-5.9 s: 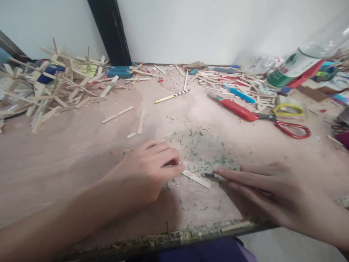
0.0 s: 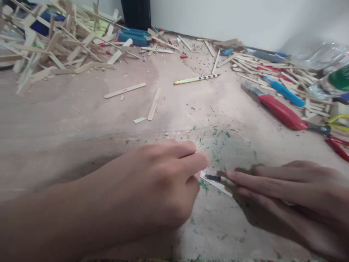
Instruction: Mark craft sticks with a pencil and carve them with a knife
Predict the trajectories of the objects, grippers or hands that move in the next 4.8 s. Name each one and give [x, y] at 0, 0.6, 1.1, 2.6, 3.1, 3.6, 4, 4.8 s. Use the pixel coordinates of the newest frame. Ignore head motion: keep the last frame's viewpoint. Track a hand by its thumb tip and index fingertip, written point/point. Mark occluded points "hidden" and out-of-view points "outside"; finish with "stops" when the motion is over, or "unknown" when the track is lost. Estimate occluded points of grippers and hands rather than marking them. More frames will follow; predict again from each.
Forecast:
wooden craft stick: [210, 181] [199, 169] [191, 151] [190, 153] [192, 153] [190, 154] [188, 151] [196, 158]
craft knife with pale handle: hidden [221, 173] [215, 157] [212, 155] [214, 157] [212, 157] [211, 156] [228, 149]
left hand: [191, 174]/[186, 188] [187, 170]/[174, 182] [178, 168]/[175, 172] [173, 168]/[172, 173] [171, 173]/[173, 173] [169, 174]/[170, 174] [169, 174]/[168, 177] [166, 164]/[189, 171]

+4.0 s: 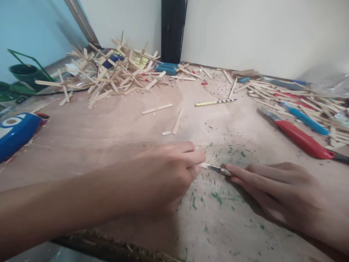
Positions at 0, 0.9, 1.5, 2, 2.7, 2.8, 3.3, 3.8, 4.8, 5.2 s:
wooden craft stick: [205, 166] [213, 172] [203, 173] [195, 172] [197, 173] [199, 173] stops
craft knife with pale handle: [226, 172] [242, 168] [236, 178] [233, 182] [225, 181] [225, 181] [222, 182] stops
left hand: [187, 184]/[185, 187] [188, 173]/[207, 183] [195, 180]/[200, 179] [193, 193]/[209, 164] [194, 199]/[209, 161] [197, 203]/[208, 161] [203, 211]/[208, 162] [202, 212]/[208, 162] [202, 207]/[206, 160] [201, 208]/[206, 160]
right hand: [245, 183]/[229, 173] [247, 169]/[247, 170] [242, 182]/[238, 182] [239, 188]/[231, 183] [240, 187]/[221, 179] [239, 188]/[220, 179] [234, 190]/[218, 180] [234, 189]/[217, 179] [229, 189]/[214, 177] [231, 189]/[219, 178]

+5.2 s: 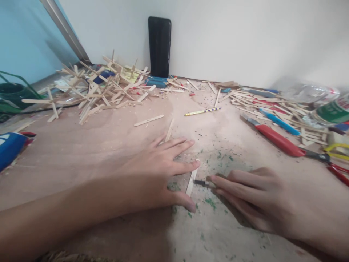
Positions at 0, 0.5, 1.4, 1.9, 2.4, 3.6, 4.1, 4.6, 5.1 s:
wooden craft stick: [192, 180] [192, 181] [192, 185] [197, 179] [196, 178] [193, 170] [189, 167] [192, 161] [193, 162]
craft knife with pale handle: [211, 185] [210, 186] [214, 183] [216, 182] [214, 182] [238, 157] [217, 126] [207, 133] [200, 139]
left hand: [195, 213]/[198, 165] [195, 213]/[198, 165] [171, 172]/[192, 174] [179, 174]/[186, 177] [181, 174]/[183, 180] [177, 170]/[183, 174] [174, 168]/[175, 172] [177, 166]/[177, 168] [178, 165]/[175, 168]
right hand: [222, 190]/[210, 181] [220, 190]/[208, 182] [222, 188]/[211, 179] [226, 186]/[215, 182] [222, 188]/[212, 178] [234, 160]/[243, 156] unknown

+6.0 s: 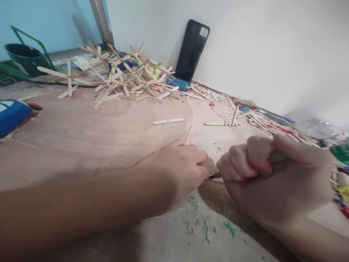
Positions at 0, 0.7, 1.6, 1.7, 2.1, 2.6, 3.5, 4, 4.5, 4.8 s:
left hand: [194, 178]/[191, 184] [191, 179]/[191, 184] [194, 172]/[189, 186] [194, 173]/[190, 186] [193, 173]/[191, 186] [186, 172]/[191, 186] [189, 172]/[194, 185] [189, 172]/[193, 185] [192, 172]/[194, 184] [193, 173]/[195, 182]

